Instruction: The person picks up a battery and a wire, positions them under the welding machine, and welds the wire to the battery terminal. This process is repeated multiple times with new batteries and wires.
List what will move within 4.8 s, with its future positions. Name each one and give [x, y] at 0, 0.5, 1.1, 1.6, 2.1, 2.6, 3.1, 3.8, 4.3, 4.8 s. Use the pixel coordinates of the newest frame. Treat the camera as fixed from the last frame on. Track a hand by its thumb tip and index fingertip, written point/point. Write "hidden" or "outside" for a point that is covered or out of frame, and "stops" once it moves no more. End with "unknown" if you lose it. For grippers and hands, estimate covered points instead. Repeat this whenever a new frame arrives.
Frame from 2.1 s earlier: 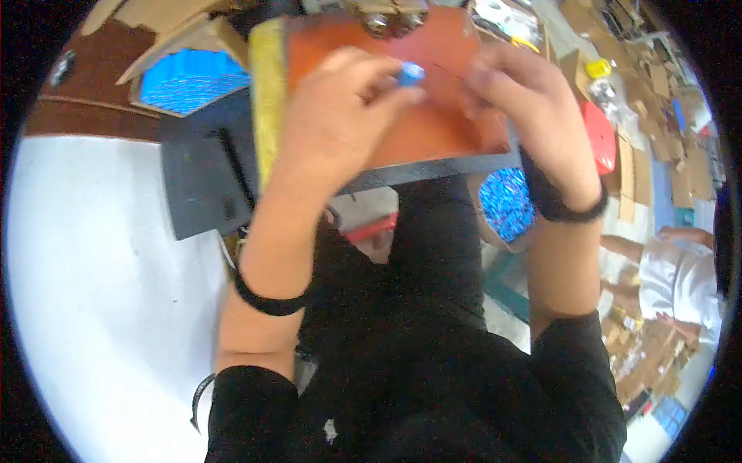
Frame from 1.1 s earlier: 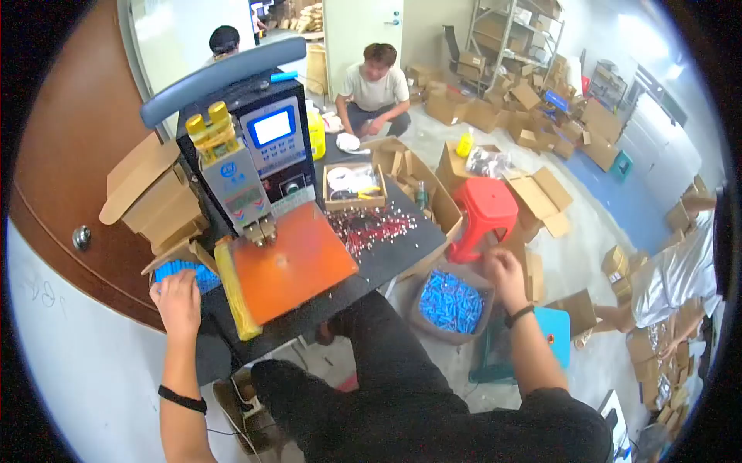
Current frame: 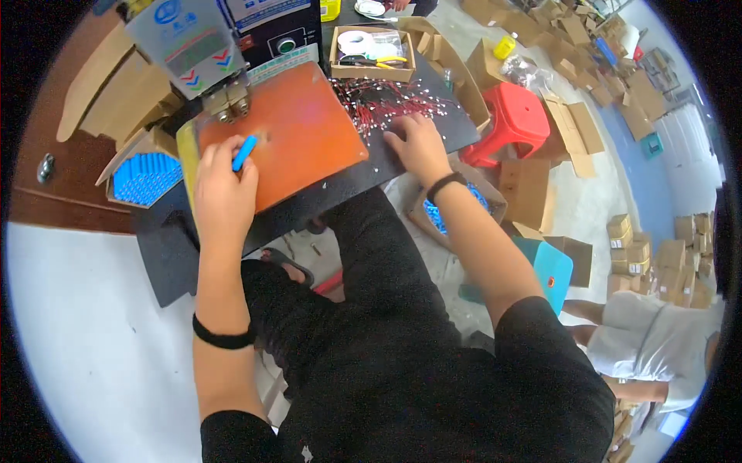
blue cylindrical battery: [243, 153] [245, 155] [254, 147] [264, 138] [254, 133] [255, 132] [255, 119] [265, 130] [259, 138] [256, 127]
red and black wire lead: hidden hidden hidden [312, 116] [311, 119] [314, 115] [315, 104] [281, 113] [280, 114] [278, 105]
left hand: [243, 161]/[237, 142] [248, 164]/[242, 144] [258, 153]/[246, 137] [266, 151]/[257, 138] [260, 142]/[249, 134] [260, 143]/[250, 134] [259, 130]/[249, 126] [263, 146]/[257, 130] [264, 149]/[253, 137] [260, 139]/[248, 127]
right hand: [393, 134]/[398, 125] [383, 117]/[390, 116] [430, 55]/[428, 60] [346, 115]/[346, 112] [344, 116]/[345, 112] [350, 110]/[347, 107] [346, 103]/[345, 103] [288, 110]/[286, 116] [290, 115]/[291, 112] [291, 100]/[290, 105]

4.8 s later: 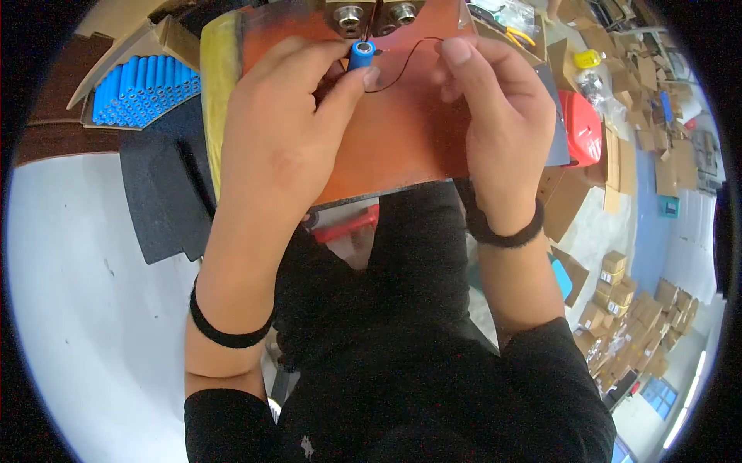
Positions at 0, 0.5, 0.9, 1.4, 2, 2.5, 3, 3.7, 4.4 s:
blue cylindrical battery: [362, 57] [364, 52] [366, 46] [360, 45] [544, 140] hidden hidden hidden hidden
red and black wire lead: [423, 41] [423, 48] [417, 49] [409, 51] hidden hidden hidden hidden hidden
blue cylindrical battery: hidden hidden hidden hidden hidden hidden [184, 98] [329, 101] [333, 103]
left hand: [367, 80]/[344, 50] [368, 75]/[341, 46] [371, 65]/[343, 45] [362, 67]/[329, 44] [212, 81]/[203, 74] [122, 96]/[123, 73] [174, 117]/[164, 95] [318, 122]/[323, 88] [323, 121]/[329, 90]
right hand: [456, 48]/[441, 50] [454, 39]/[447, 54] [447, 35]/[443, 48] [433, 38]/[432, 50] [600, 154]/[591, 145] [552, 199]/[561, 190] [487, 90]/[489, 78] [490, 103]/[498, 97] [547, 92]/[547, 89]

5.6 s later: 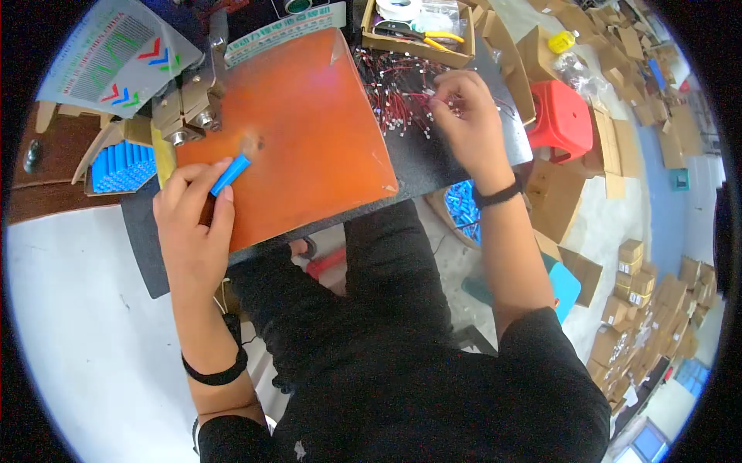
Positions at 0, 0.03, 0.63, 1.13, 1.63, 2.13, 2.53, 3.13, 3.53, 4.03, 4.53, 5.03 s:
blue cylindrical battery: [230, 175] [231, 174] [232, 165] [250, 122] [246, 124] [248, 117] [246, 162] [245, 137] [245, 134] [251, 131] [245, 125] [245, 123]
red and black wire lead: [427, 97] [425, 98] [430, 138] [311, 133] [309, 127] [306, 132] [292, 121] [262, 121] [258, 126] [263, 140] [262, 116] [261, 114]
left hand: [223, 192]/[224, 165] [223, 192]/[224, 166] [230, 175]/[223, 155] [255, 141]/[242, 116] [250, 142]/[235, 118] [253, 139]/[237, 122] [245, 168]/[235, 142] [251, 157]/[244, 135] [249, 154]/[242, 139] [254, 152]/[245, 134] [250, 143]/[240, 130] [251, 141]/[239, 130]
right hand: [435, 100]/[440, 94] [433, 100]/[439, 94] [448, 153]/[452, 149] [369, 143]/[376, 153] [358, 136]/[362, 144] [355, 133]/[357, 147] [328, 126]/[331, 118] [285, 129]/[282, 127] [279, 131]/[273, 126] [282, 156]/[282, 144] [285, 133]/[283, 131] [287, 128]/[283, 131]

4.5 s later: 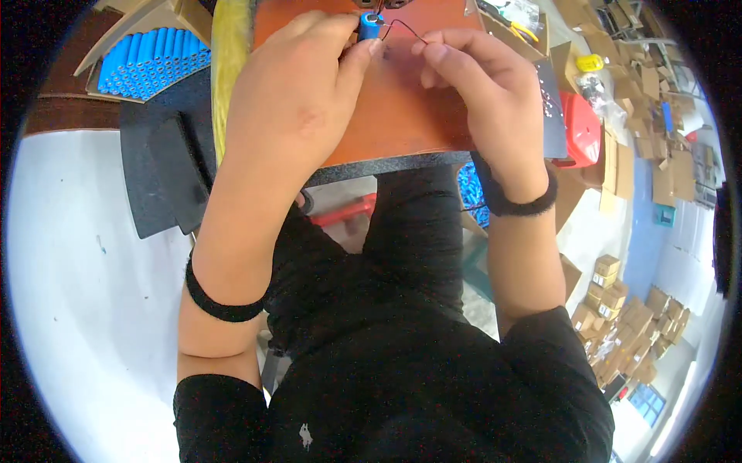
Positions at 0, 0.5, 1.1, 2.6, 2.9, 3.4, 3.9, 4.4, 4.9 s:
blue cylindrical battery: [369, 28] [368, 26] [367, 27] hidden [366, 27] [364, 27] [544, 187] hidden hidden
red and black wire lead: [406, 25] [403, 23] [403, 25] [394, 25] [398, 27] [391, 29] hidden hidden hidden
right hand: [434, 51]/[418, 50] [434, 48]/[416, 50] [430, 46]/[415, 52] [420, 47]/[405, 51] [425, 46]/[409, 50] [417, 46]/[403, 51] [565, 184]/[557, 179] [530, 152]/[536, 140] [526, 91]/[528, 90]

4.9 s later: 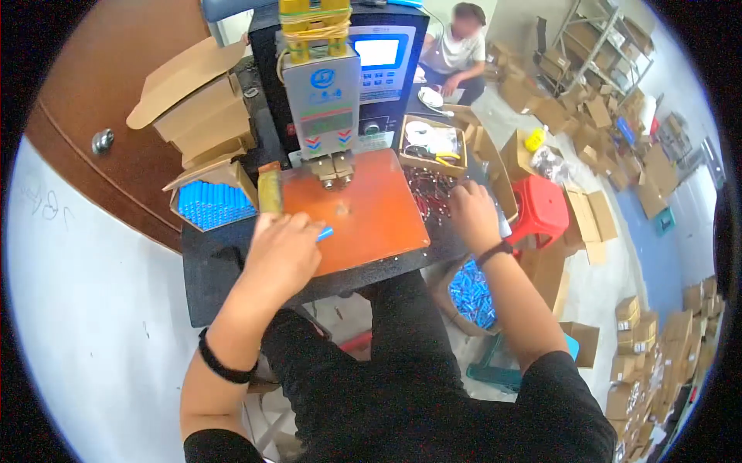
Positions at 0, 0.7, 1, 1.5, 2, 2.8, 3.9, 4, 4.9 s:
blue cylindrical battery: [323, 234] [342, 202] [338, 198] [340, 194] [343, 214] [341, 192] hidden hidden hidden
red and black wire lead: hidden [400, 205] [383, 205] [382, 201] [376, 190] [364, 188] hidden hidden hidden
left hand: [312, 241]/[319, 224] [343, 210]/[335, 198] [340, 211]/[331, 195] [341, 206]/[331, 192] [348, 219]/[339, 200] [346, 205]/[338, 192] [239, 203]/[235, 187] [223, 203]/[225, 184] [319, 228]/[325, 211]
right hand: [455, 197]/[457, 196] [423, 212]/[420, 212] [411, 219]/[412, 216] [412, 214]/[412, 213] [396, 206]/[399, 181] [376, 193]/[375, 175] [522, 243]/[521, 231] [526, 259]/[530, 247] [436, 202]/[438, 199]

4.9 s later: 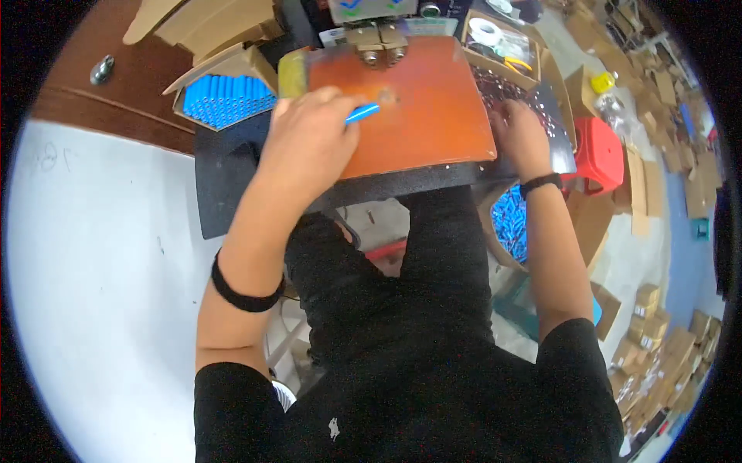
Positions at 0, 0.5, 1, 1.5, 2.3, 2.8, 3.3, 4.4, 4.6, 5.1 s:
blue cylindrical battery: [361, 113] [375, 96] [372, 90] [382, 84] [382, 82] [381, 78] [379, 80] [380, 86] [380, 80] [382, 79]
red and black wire lead: hidden hidden [507, 109] [440, 99] [444, 88] [437, 96] [437, 98] [408, 78] [411, 70] [407, 70]
left hand: [351, 124]/[360, 104] [370, 106]/[373, 90] [370, 102]/[362, 82] [384, 99]/[372, 83] [384, 97]/[370, 79] [382, 96]/[367, 79] [386, 88]/[382, 66] [378, 101]/[370, 85] [382, 94]/[371, 79] [384, 92]/[372, 84]
right hand: [497, 115]/[499, 112] [515, 99]/[514, 98] [533, 107]/[530, 105] [477, 123]/[478, 118] [478, 116]/[484, 112] [469, 123]/[473, 117] [467, 124]/[474, 119] [429, 87]/[426, 86] [428, 89]/[428, 87] [423, 91]/[425, 91]

